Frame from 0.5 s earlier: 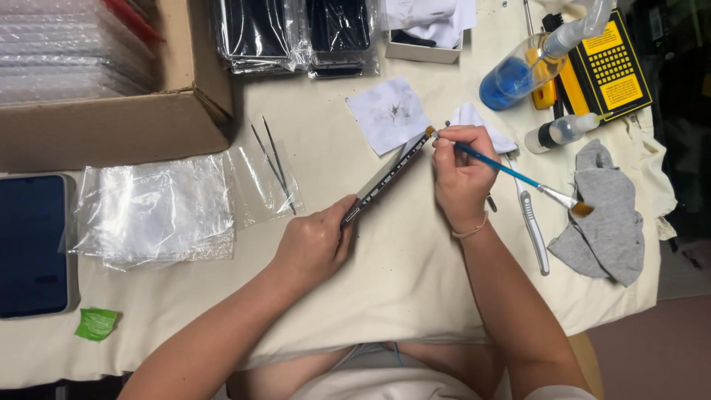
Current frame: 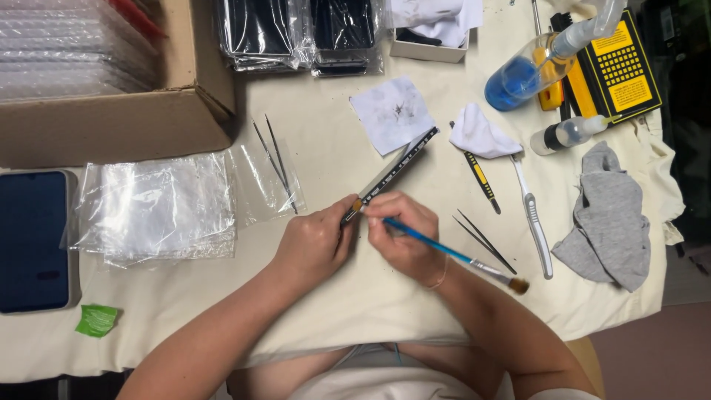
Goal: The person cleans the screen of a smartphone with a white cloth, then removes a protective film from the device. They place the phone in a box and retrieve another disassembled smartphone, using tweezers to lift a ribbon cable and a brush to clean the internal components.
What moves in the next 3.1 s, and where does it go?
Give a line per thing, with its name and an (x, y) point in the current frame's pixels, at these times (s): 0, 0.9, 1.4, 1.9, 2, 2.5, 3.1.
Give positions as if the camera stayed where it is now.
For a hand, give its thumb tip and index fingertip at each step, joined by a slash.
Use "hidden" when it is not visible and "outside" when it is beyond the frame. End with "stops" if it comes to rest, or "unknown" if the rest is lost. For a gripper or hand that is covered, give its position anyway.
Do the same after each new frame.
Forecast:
black disassembled smartphone: (390, 176) (388, 175) (391, 173) (389, 175) (388, 173) (393, 172) (361, 213)
blue-handled brush: (439, 246) (434, 247) (431, 254) (515, 171) (486, 194) (429, 258) (474, 241)
left hand: (347, 220)/(350, 202) (347, 219)/(351, 196) (347, 221)/(351, 195) (344, 220)/(350, 198) (345, 220)/(349, 198) (346, 226)/(353, 198) (370, 225)/(383, 177)
right hand: (372, 213)/(369, 210) (361, 222)/(358, 222) (361, 220)/(363, 220) (438, 146)/(437, 147) (411, 172)/(413, 174) (362, 225)/(362, 224) (414, 196)/(414, 188)

